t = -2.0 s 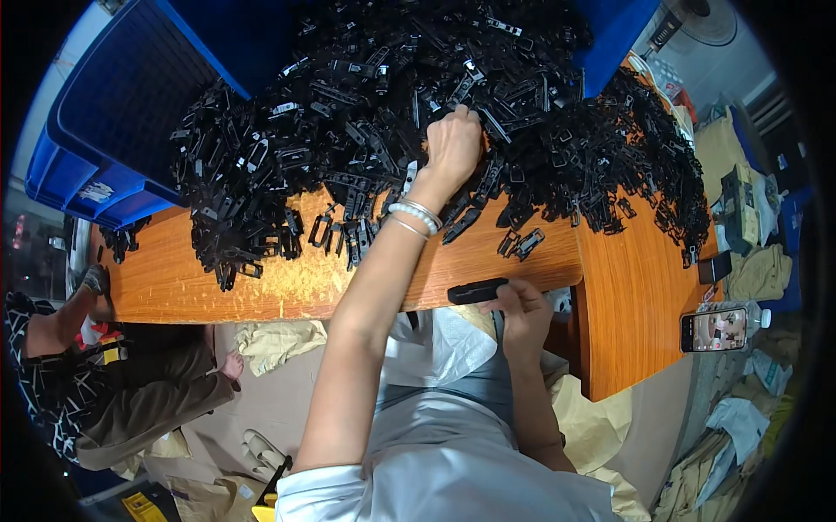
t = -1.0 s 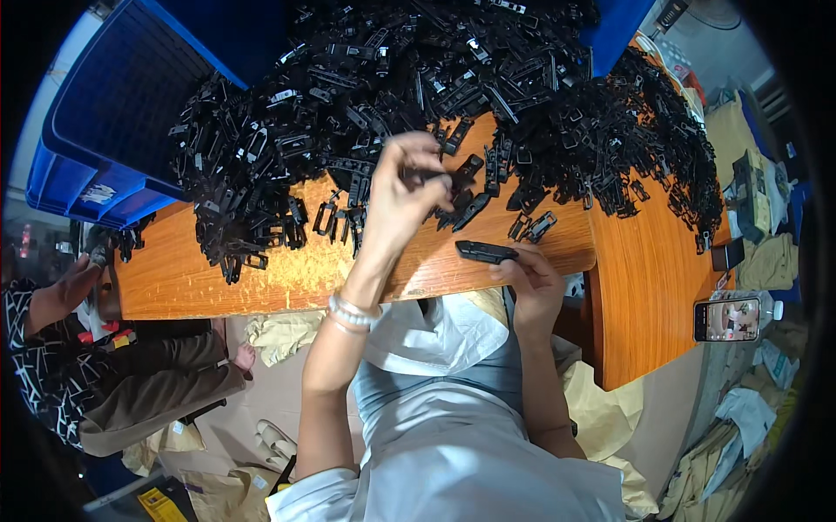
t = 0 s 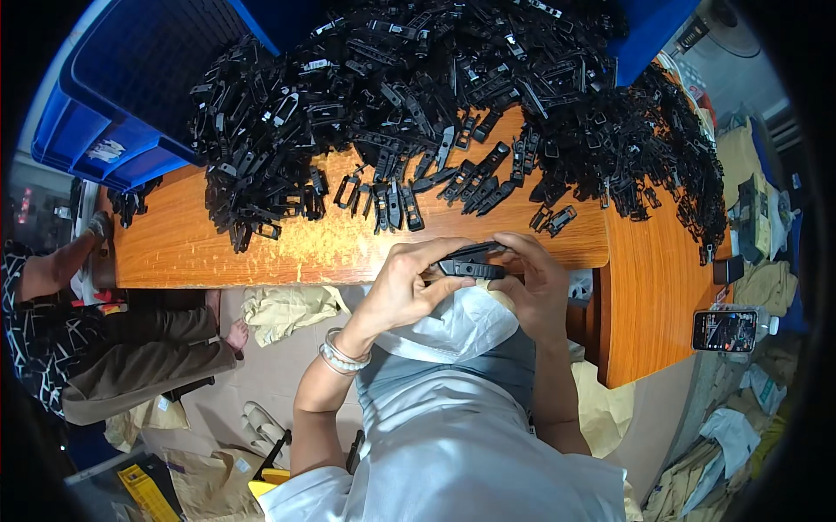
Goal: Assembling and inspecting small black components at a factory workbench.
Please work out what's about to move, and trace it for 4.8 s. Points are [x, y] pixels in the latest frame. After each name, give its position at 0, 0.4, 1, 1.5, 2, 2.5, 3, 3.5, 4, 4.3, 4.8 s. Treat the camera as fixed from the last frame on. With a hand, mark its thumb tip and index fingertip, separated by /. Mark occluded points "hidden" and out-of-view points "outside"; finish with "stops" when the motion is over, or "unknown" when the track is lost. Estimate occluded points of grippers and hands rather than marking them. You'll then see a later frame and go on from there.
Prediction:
black plastic lever: [475, 249] [462, 261] hidden hidden hidden hidden hidden hidden hidden hidden hidden
black forked latch housing: [347, 191] [347, 191] [336, 182] [468, 239] [502, 246] [539, 249] [569, 241] [544, 227] [528, 227] [543, 222] [545, 236]
small black rectangular clip: [560, 221] [560, 221] [560, 221] [550, 219] [527, 236] hidden hidden hidden hidden hidden hidden
black plastic cover plate: hidden hidden hidden hidden hidden hidden hidden [532, 215] [519, 221] [532, 215] [539, 234]
left hand: [465, 279]/[469, 247] [459, 284]/[465, 267] [335, 185]/[330, 182] [473, 250]/[472, 215] [495, 259]/[497, 231] [514, 246]/[523, 231] [531, 191]/[520, 182] [524, 194]/[518, 222] [542, 237]/[539, 236] [554, 221]/[542, 242] [520, 113]/[521, 100]
right hand: [488, 285]/[495, 238] [485, 272]/[487, 245] [529, 255]/[529, 244] [567, 213]/[562, 223] [535, 247]/[534, 238] [538, 269]/[537, 255] [576, 255]/[575, 245] [555, 235]/[558, 228] [543, 241]/[550, 222] [559, 240]/[557, 224] [559, 249]/[555, 236]

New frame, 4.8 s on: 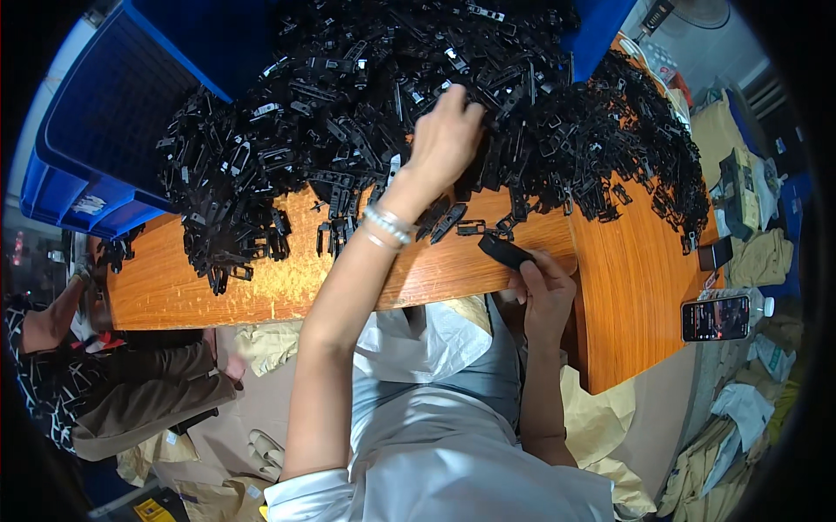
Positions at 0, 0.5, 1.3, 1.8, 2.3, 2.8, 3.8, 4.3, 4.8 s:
black forked latch housing: [506, 252] [479, 258] [436, 298] hidden hidden hidden hidden hidden hidden
black plastic lever: hidden [463, 239] [435, 289] hidden hidden hidden hidden hidden hidden
black forked latch housing: hidden hidden hidden hidden hidden [298, 190] [446, 280] [508, 272] [491, 248]
small black rectangular clip: [500, 232] [500, 232] [500, 232] [500, 232] [500, 232] [500, 232] [460, 276] hidden hidden
left hand: [470, 127]/[468, 114] [470, 262]/[472, 226] [431, 300]/[440, 265] [306, 201]/[311, 190] [317, 198]/[321, 182] [287, 187]/[288, 185] [456, 298]/[453, 267] [457, 249]/[456, 234] [445, 243]/[447, 237]
right hand: [523, 262]/[518, 249] [490, 269]/[493, 249] [465, 297]/[455, 277] [443, 313]/[430, 306] [443, 317]/[432, 313] [456, 304]/[445, 300] [473, 292]/[469, 279] [510, 287]/[510, 276] [510, 257]/[505, 250]

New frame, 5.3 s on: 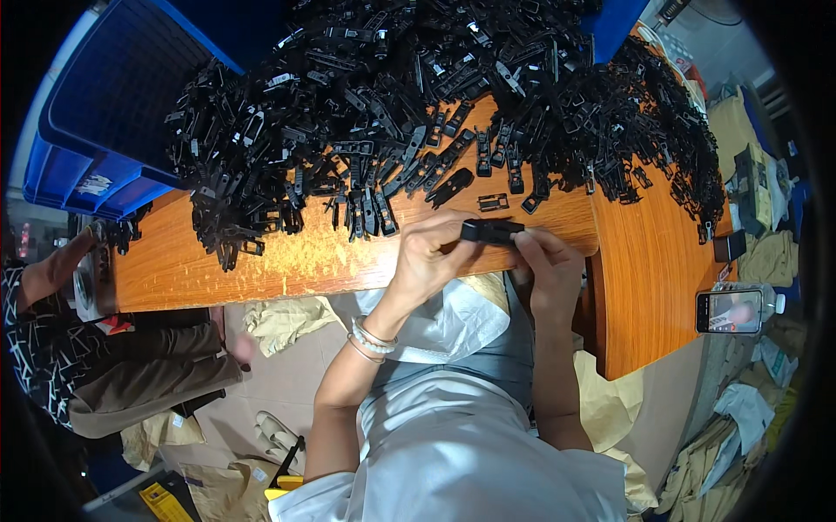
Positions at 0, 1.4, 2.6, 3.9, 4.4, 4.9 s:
black forked latch housing: [496, 234] [474, 237] [476, 251] hidden hidden hidden
black plastic cover plate: [485, 230] [468, 234] hidden hidden hidden hidden
black forked latch housing: hidden hidden hidden [304, 196] [430, 238] [512, 234]
small black rectangular clip: [492, 202] [492, 202] [492, 202] [492, 201] [449, 237] hidden
left hand: [470, 234]/[478, 231] [488, 132]/[473, 130] [458, 264]/[457, 230] [318, 191]/[310, 191] [432, 256]/[423, 216] [478, 181]/[479, 176]
right hand: [520, 234]/[514, 232] [490, 242]/[490, 233] [498, 246]/[495, 217] [490, 237]/[487, 231] [455, 255]/[452, 243] [514, 250]/[519, 241]

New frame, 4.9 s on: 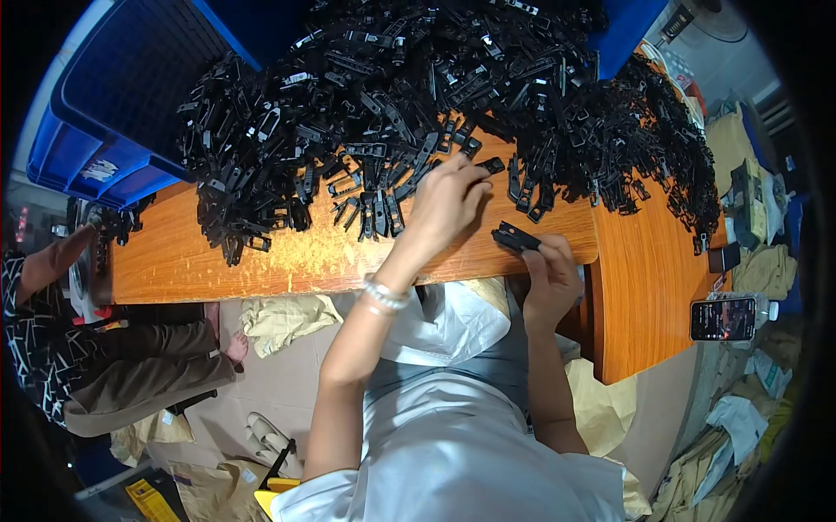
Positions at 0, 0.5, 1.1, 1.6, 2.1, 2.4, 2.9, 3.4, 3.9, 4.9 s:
black forked latch housing: [516, 239] [524, 223] [509, 232] [505, 225] [521, 231] [517, 234] [488, 248] [483, 258] [472, 266] hidden
black plastic cover plate: [486, 168] [497, 199] [499, 227] [499, 221] [517, 228] [514, 231] hidden hidden hidden hidden
black plastic lever: hidden hidden hidden hidden hidden [511, 186] [484, 227] [481, 238] [475, 256] hidden
left hand: [485, 188]/[485, 184] [487, 214]/[489, 204] [489, 240]/[495, 232] [517, 233]/[512, 243] [482, 129]/[488, 123] [503, 177]/[501, 173] [480, 264]/[482, 230] [473, 271]/[477, 237] [467, 281]/[471, 251] [287, 185]/[274, 183]
right hand: [518, 255]/[523, 246] [543, 232]/[534, 226] [530, 240]/[524, 236] [528, 239]/[528, 226] [543, 239]/[538, 229] [539, 241]/[541, 224] [513, 252]/[518, 228] [497, 261]/[498, 226] [496, 269]/[494, 243] [508, 237]/[512, 233]

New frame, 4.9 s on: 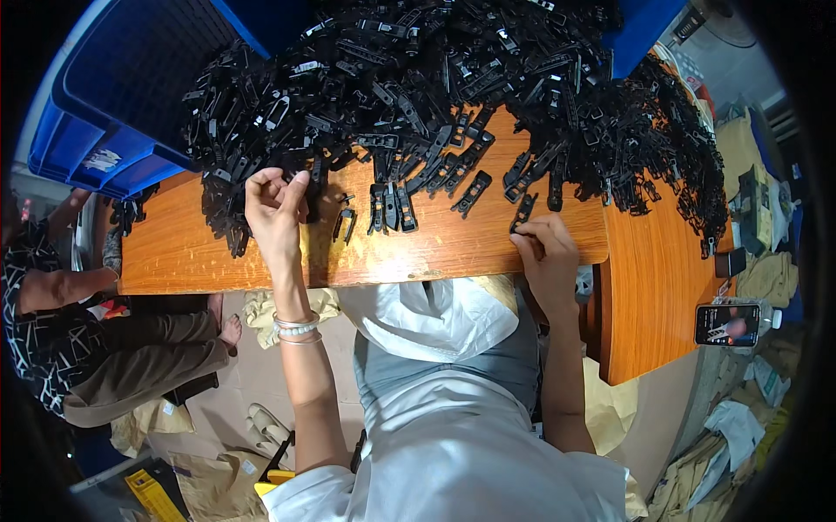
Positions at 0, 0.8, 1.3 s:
black forked latch housing: hidden [440, 254] [465, 262]
left hand: [298, 173]/[285, 171] [439, 264]/[441, 238] [467, 274]/[467, 249]
right hand: [521, 234]/[526, 230] [542, 201]/[541, 193] [601, 189]/[607, 169]

